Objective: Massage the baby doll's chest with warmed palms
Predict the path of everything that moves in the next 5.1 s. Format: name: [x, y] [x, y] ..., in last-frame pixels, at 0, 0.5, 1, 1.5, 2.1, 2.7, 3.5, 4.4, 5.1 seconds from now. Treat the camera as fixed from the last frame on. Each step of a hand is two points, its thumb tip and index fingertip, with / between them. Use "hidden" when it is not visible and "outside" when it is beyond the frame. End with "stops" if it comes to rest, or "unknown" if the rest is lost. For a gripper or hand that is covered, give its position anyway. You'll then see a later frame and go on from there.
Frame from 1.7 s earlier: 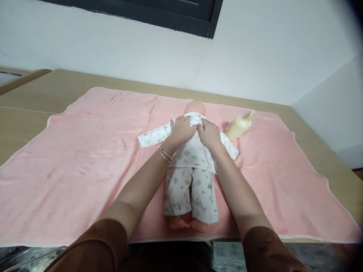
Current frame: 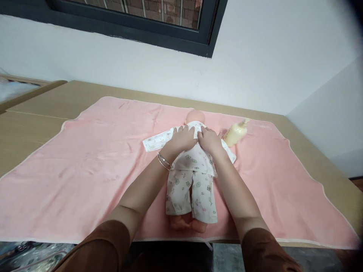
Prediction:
left hand: [197, 138]/[194, 129] [195, 130]/[191, 126] [195, 131]/[191, 127] [194, 135]/[191, 135] [195, 130]/[191, 125] [195, 130]/[191, 126] [198, 132]/[193, 125] [194, 138]/[192, 131] [193, 133]/[193, 129]

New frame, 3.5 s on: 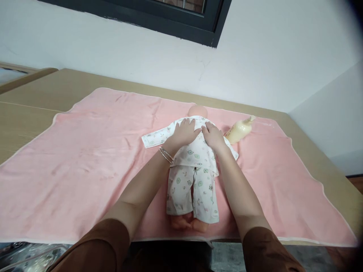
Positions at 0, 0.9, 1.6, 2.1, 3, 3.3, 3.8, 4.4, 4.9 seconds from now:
left hand: [201, 129]/[195, 121] [197, 136]/[194, 127] [195, 130]/[195, 125] [196, 123]/[193, 122] [188, 120]/[193, 123] [187, 120]/[192, 123] [188, 120]/[192, 124] [189, 120]/[192, 124] [191, 122]/[193, 123]
right hand: [203, 126]/[202, 125] [201, 128]/[202, 126] [199, 128]/[200, 124] [200, 127]/[201, 121] [194, 129]/[193, 121] [193, 132]/[192, 120] [196, 129]/[200, 116] [193, 131]/[193, 121] [195, 132]/[193, 122]

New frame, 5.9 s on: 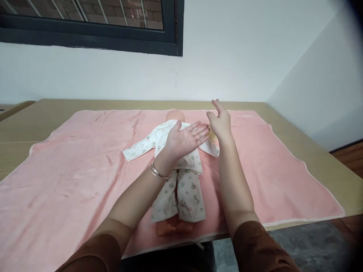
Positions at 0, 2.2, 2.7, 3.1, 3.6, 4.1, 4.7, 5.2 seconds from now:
left hand: [182, 120]/[198, 119] [190, 127]/[192, 112] [171, 120]/[176, 106] unknown
right hand: [208, 114]/[208, 99] [187, 120]/[178, 97] [183, 115]/[173, 102] [157, 132]/[157, 111] [187, 112]/[175, 100] [173, 119]/[164, 104] [148, 139]/[147, 125] [173, 136]/[167, 130]

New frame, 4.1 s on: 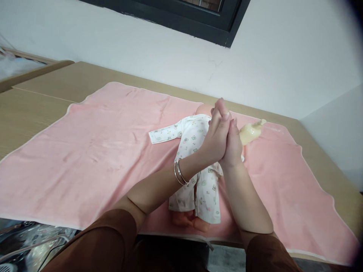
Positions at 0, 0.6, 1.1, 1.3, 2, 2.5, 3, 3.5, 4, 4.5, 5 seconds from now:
left hand: [223, 114]/[230, 97] [190, 98]/[203, 99] [198, 115]/[204, 120] [198, 116]/[202, 122] [197, 117]/[201, 122] [198, 118]/[203, 122] [199, 118]/[204, 122] [202, 122]/[205, 120] [195, 119]/[199, 122] [188, 112]/[197, 119] [191, 113]/[198, 119]
right hand: [231, 116]/[216, 97] [195, 129]/[191, 114] [203, 131]/[196, 123] [206, 128]/[208, 121] [202, 129]/[206, 121] [202, 130]/[203, 121] [205, 128]/[208, 122] [205, 128]/[205, 120] [205, 127]/[207, 120] [202, 131]/[207, 123] [197, 133]/[193, 124]

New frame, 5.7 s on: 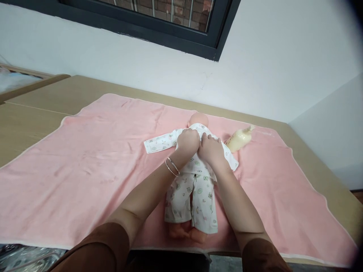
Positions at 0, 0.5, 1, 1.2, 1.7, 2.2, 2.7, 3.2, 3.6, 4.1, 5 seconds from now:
left hand: [195, 134]/[195, 137] [193, 136]/[194, 137] [198, 134]/[196, 131] [195, 138]/[196, 139] [197, 132]/[194, 133] [196, 133]/[192, 131] [197, 139]/[195, 139] [198, 139]/[196, 141] [196, 131]/[193, 134] [196, 140]/[195, 140] [197, 133]/[194, 132]
right hand: [199, 139]/[204, 133] [198, 139]/[201, 135] [202, 134]/[202, 130] [201, 137]/[199, 137] [201, 134]/[203, 133] [202, 134]/[204, 133] [203, 137]/[202, 140] [201, 138]/[201, 140] [200, 135]/[201, 136] [200, 137]/[200, 140] [201, 135]/[202, 133]

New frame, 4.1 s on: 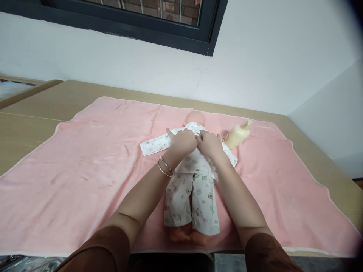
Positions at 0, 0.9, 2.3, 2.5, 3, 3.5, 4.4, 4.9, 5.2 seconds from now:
left hand: [193, 138]/[193, 138] [194, 131]/[192, 131] [193, 131]/[191, 132] [193, 131]/[191, 132] [194, 131]/[191, 131] [196, 135]/[192, 130] [193, 137]/[195, 134] [196, 136]/[192, 128] [197, 134]/[192, 130]
right hand: [197, 136]/[198, 138] [198, 133]/[199, 131] [197, 132]/[200, 129] [198, 133]/[200, 129] [198, 133]/[200, 129] [199, 131]/[199, 132] [198, 136]/[197, 135] [199, 133]/[201, 130] [198, 135]/[199, 134]

